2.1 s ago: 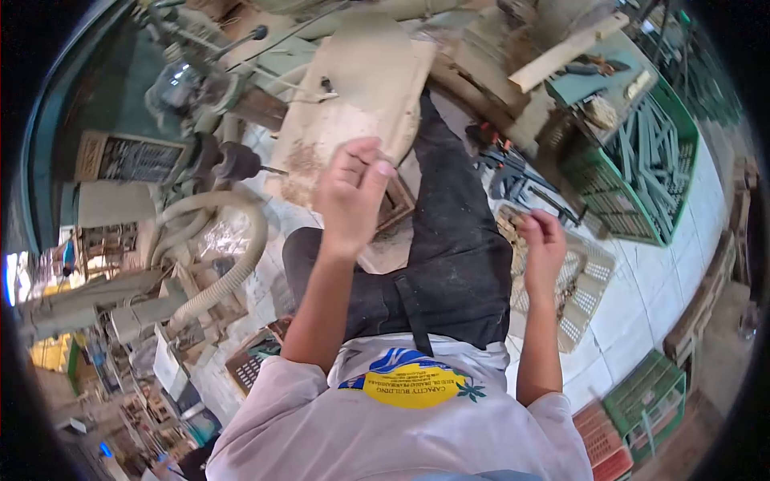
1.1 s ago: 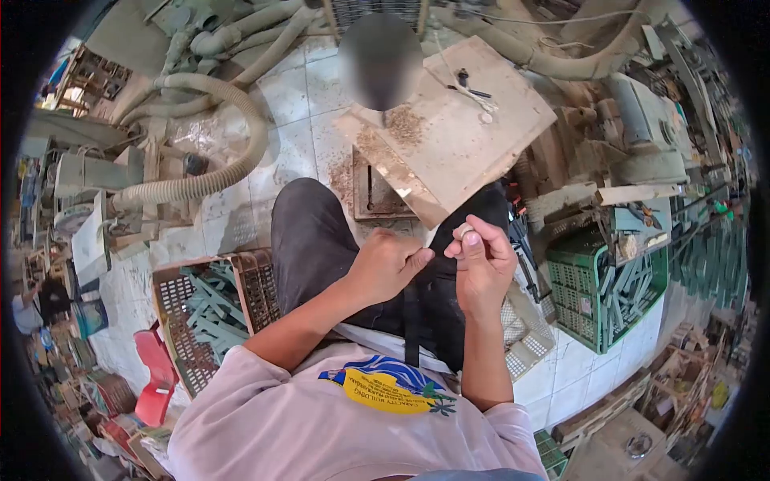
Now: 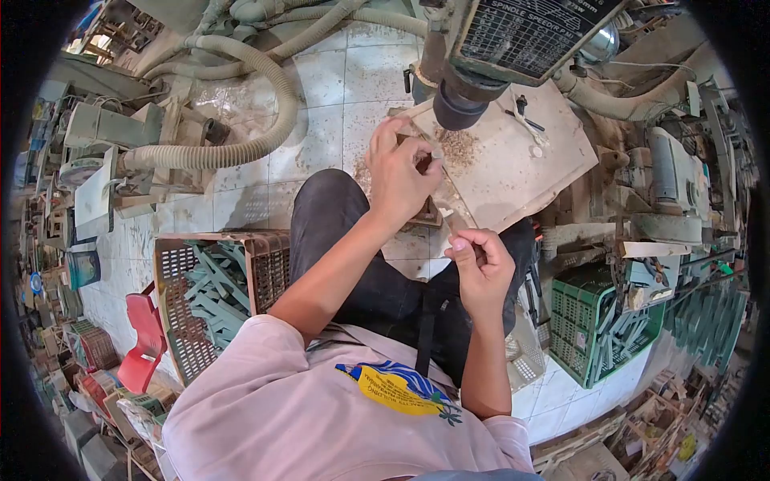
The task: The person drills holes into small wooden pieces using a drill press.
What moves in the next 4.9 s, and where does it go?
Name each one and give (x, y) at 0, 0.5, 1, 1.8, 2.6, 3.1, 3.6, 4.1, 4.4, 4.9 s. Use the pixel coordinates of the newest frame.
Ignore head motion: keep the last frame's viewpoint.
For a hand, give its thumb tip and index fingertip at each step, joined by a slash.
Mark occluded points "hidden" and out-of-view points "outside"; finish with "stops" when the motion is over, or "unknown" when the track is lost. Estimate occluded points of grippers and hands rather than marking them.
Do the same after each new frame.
drill press feed lever: hidden hidden hidden (688, 74) (692, 91) (691, 100) (681, 119) hidden hidden hidden
small round wooden piece: (436, 153) (437, 146) (436, 145) (436, 144) (434, 145) (437, 143) (437, 144) (439, 144) (450, 207) hidden
left hand: (433, 164)/(428, 152) (434, 153)/(426, 139) (436, 152)/(430, 142) (437, 152)/(430, 141) (436, 153)/(428, 139) (436, 153)/(428, 142) (436, 154)/(428, 142) (436, 153)/(429, 143) (457, 218)/(451, 203) (543, 167)/(542, 143)
right hand: (454, 239)/(457, 235) (564, 221)/(562, 217) unknown

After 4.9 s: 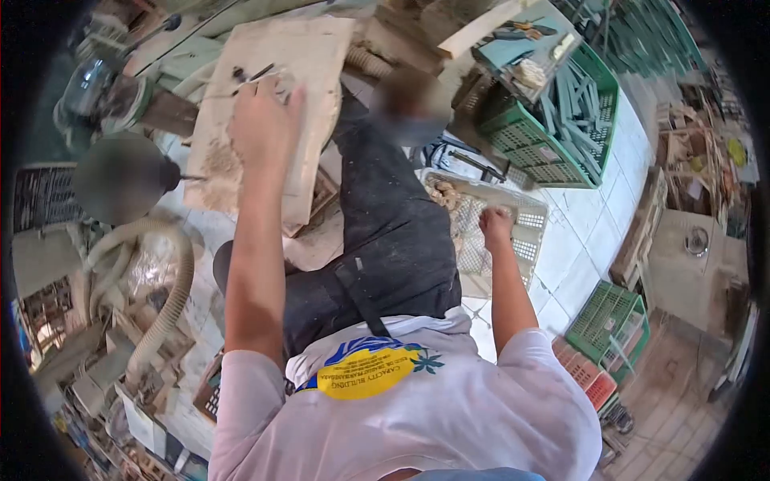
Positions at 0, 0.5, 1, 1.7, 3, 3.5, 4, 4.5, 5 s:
small round wooden piece: (284, 84) (360, 176) (334, 221) (280, 238) (281, 229) (264, 223) (223, 199) (218, 181) (217, 180)
left hand: (292, 91)/(272, 78) (341, 175)/(353, 159) (313, 227)/(318, 218) (281, 253)/(264, 239) (239, 217)/(225, 211) (246, 239)/(233, 232) (230, 211)/(215, 207) (225, 189)/(210, 187) (221, 186)/(208, 183)
right hand: (485, 206)/(485, 209) (414, 193)/(413, 164) (340, 228)/(335, 212) (275, 239)/(286, 233) (276, 220)/(272, 219) (262, 226)/(261, 216) (257, 229)/(257, 225) (258, 198)/(258, 198) unknown

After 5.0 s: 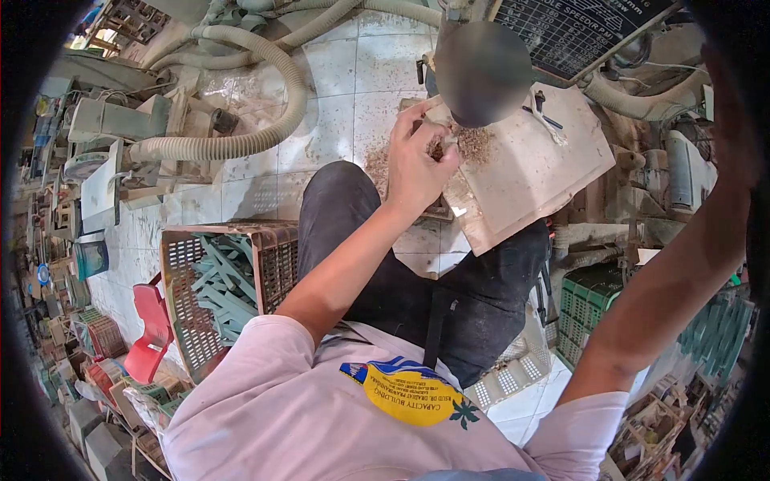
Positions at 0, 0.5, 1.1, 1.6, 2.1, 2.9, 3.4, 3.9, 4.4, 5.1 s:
drill press feed lever: hidden hidden (717, 90) (718, 96) (715, 102) (704, 124) hidden hidden hidden hidden
small round wooden piece: (449, 141) (448, 140) (448, 140) (449, 140) (448, 140) (448, 138) (448, 139) (498, 255) (502, 367) hidden
left hand: (449, 150)/(444, 136) (449, 149)/(444, 133) (446, 150)/(442, 132) (450, 151)/(444, 135) (448, 151)/(444, 135) (450, 153)/(442, 135) (451, 153)/(444, 136) (487, 264)/(493, 250) (498, 313)/(504, 303) (494, 307)/(504, 298)

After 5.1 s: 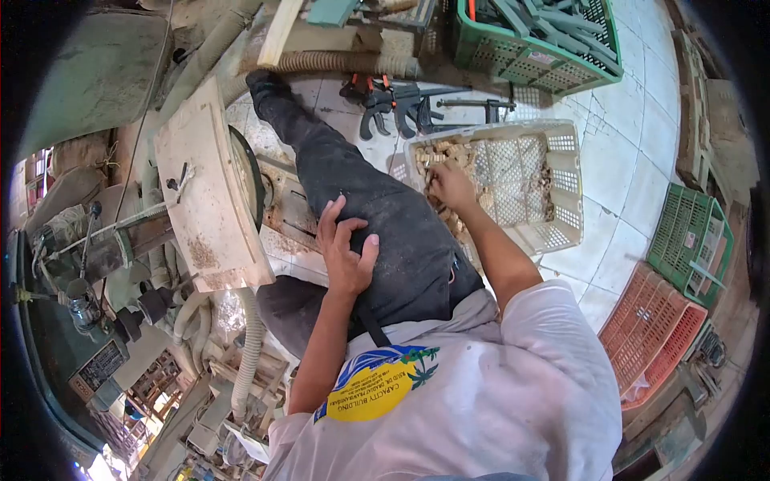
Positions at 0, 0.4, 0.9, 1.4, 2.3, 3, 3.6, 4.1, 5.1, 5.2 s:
small round wooden piece: hidden (425, 171) (280, 251) (202, 232) (207, 222) (209, 226) (211, 231) (232, 247) (259, 251) (253, 283)
left hand: (372, 239)/(362, 226) (369, 233)/(358, 220) (238, 237)/(279, 239) (162, 241)/(187, 233) (175, 234)/(205, 224) (198, 244)/(221, 247) (182, 249)/(188, 243) (232, 246)/(227, 238) (246, 262)/(251, 265) (240, 274)/(245, 277)
right hand: (436, 180)/(434, 171) (428, 176)/(431, 172) (275, 256)/(283, 243) (208, 226)/(203, 216) (213, 213)/(195, 200) (216, 201)/(225, 213) (213, 226)/(214, 220) (229, 254)/(226, 241) (266, 240)/(275, 239) (276, 268)/(282, 258)

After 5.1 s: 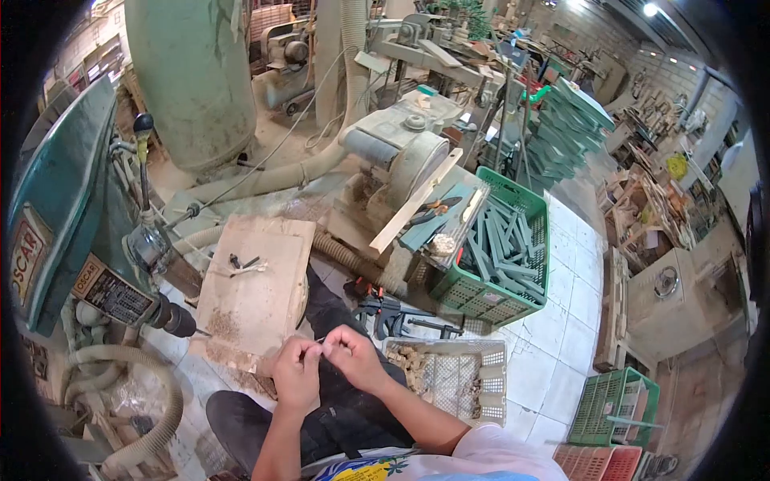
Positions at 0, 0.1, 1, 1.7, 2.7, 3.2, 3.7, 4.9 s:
small round wooden piece: (320, 345) (308, 361) hidden hidden hidden hidden hidden hidden
left hand: (313, 345)/(313, 350) (303, 350)/(302, 356) (295, 392)/(297, 393) (293, 389)/(297, 386) (296, 387)/(292, 389) (293, 389)/(290, 385) (287, 389)/(282, 385) (287, 396)/(290, 397)
right hand: (327, 341)/(329, 346) (327, 361)/(331, 358) (338, 368)/(340, 373) (259, 286)/(262, 280) (281, 308)/(283, 300) (285, 386)/(286, 377) (292, 393)/(286, 382) (291, 406)/(276, 395)

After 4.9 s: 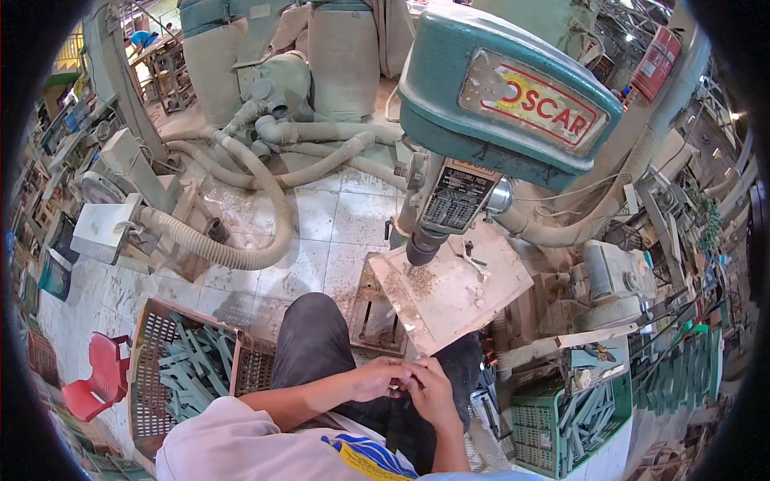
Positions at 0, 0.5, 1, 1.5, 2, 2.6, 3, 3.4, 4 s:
drill press feed lever: hidden hidden hidden hidden hidden hidden (565, 179) (565, 186) (561, 199)
small round wooden piece: hidden (401, 377) (381, 327) (406, 284) (405, 279) (404, 281) (403, 285) (403, 286) hidden
left hand: (410, 368)/(409, 370) (398, 384)/(398, 386) (380, 333)/(381, 325) (405, 289)/(399, 281) (406, 285)/(401, 276) stops
right hand: (408, 377)/(411, 362) (409, 379)/(406, 371) (467, 300)/(467, 303) (637, 202)/(624, 194) (630, 161)/(613, 159) (583, 138)/(565, 126) (606, 162)/(593, 157) (594, 162)/(571, 177) (609, 192)/(574, 197)

